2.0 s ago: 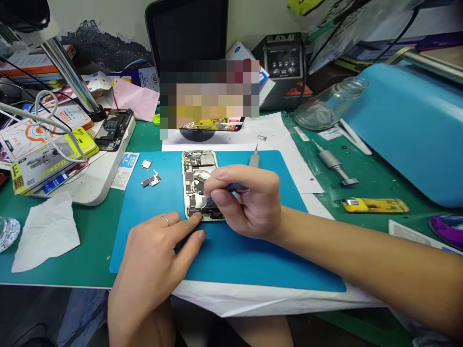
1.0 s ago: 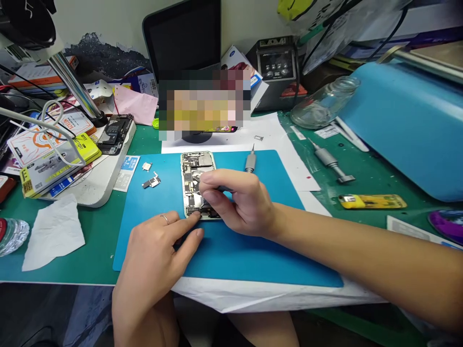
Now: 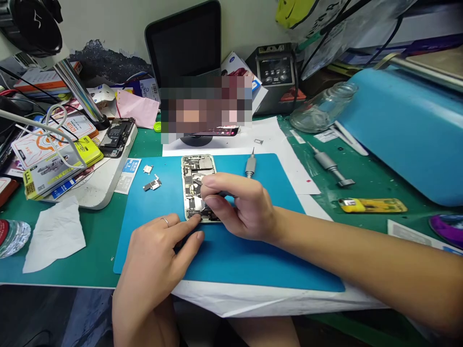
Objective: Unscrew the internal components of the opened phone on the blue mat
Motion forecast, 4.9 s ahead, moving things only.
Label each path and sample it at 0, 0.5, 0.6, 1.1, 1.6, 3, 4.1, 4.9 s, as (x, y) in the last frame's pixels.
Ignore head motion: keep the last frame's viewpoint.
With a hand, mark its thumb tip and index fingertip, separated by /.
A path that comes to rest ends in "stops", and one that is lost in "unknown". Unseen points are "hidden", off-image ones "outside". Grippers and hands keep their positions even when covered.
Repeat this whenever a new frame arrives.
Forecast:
dark gray precision screwdriver: (222, 195) (221, 195) (220, 195) (221, 194) (219, 193) (211, 193) stops
right hand: (207, 202)/(201, 188) (207, 204)/(199, 190) (205, 204)/(199, 189) (207, 204)/(199, 187) (206, 203)/(200, 185) (202, 206)/(196, 188) (201, 204)/(191, 190) (202, 205)/(193, 193)

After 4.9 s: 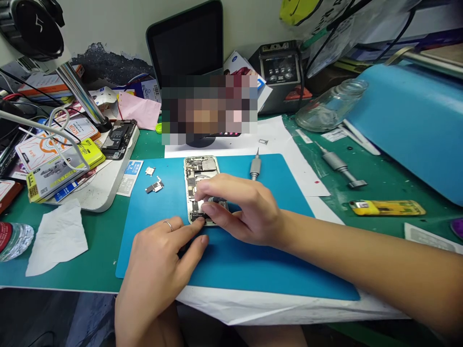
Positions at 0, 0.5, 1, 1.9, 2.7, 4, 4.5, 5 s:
dark gray precision screwdriver: (215, 200) (216, 199) (217, 200) (214, 196) (215, 198) (212, 201) (215, 194) (220, 188)
left hand: (202, 236)/(207, 224) (203, 236)/(207, 223) (203, 235)/(207, 224) (203, 235)/(207, 221) (203, 235)/(207, 221) (202, 234)/(208, 222) (202, 234)/(208, 220) (198, 233)/(204, 215)
right hand: (207, 208)/(197, 196) (206, 207)/(197, 197) (208, 206)/(197, 198) (211, 200)/(197, 183) (215, 202)/(197, 185) (204, 208)/(199, 189) (207, 202)/(201, 183) (211, 196)/(211, 166)

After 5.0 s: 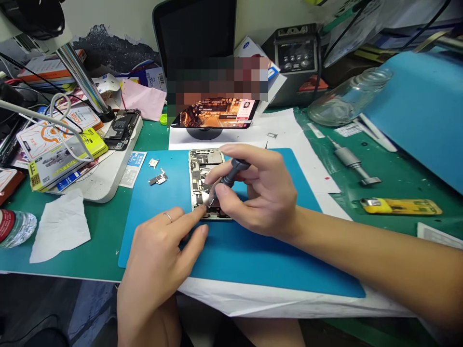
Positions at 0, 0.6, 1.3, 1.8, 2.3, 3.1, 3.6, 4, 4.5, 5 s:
dark gray precision screwdriver: (227, 179) (225, 191) (225, 192) (225, 185) (218, 187) (214, 188) (203, 192) stops
left hand: (202, 225)/(208, 208) (191, 217)/(196, 205) (168, 207)/(172, 209) (169, 214)/(162, 199) (201, 247)/(197, 222) (199, 228)/(205, 217) (199, 231)/(203, 221) (199, 231)/(203, 225) (199, 229)/(203, 221) (200, 231)/(204, 219)
right hand: (217, 188)/(220, 154) (213, 207)/(228, 172) (211, 205)/(227, 174) (214, 196)/(231, 165) (209, 201)/(219, 170) (207, 202)/(214, 171) (201, 206)/(198, 171) (201, 206)/(194, 169) (198, 207)/(191, 176) (198, 204)/(191, 176)

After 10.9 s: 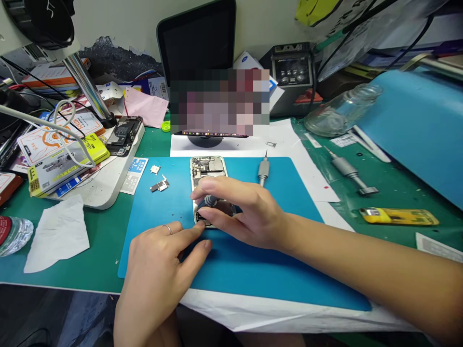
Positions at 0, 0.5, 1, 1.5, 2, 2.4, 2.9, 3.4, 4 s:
right hand: (205, 213)/(199, 189) (203, 214)/(196, 188) (203, 213)/(196, 188) (204, 214)/(198, 188) (205, 214)/(199, 188) (204, 214)/(198, 188) (205, 213)/(197, 189) (207, 210)/(199, 185) (211, 206)/(204, 174)

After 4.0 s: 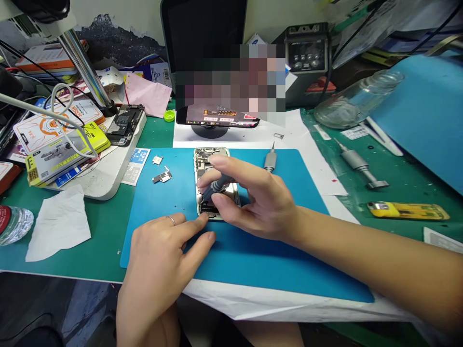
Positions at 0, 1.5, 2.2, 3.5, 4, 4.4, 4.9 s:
left hand: (207, 231)/(210, 216) (208, 231)/(211, 216) (208, 231)/(212, 218) (205, 230)/(210, 222) stops
right hand: (216, 196)/(214, 159) (213, 200)/(225, 162) (208, 202)/(218, 168) (205, 203)/(204, 168) (211, 195)/(205, 160) (205, 205)/(209, 164) (207, 201)/(211, 163)

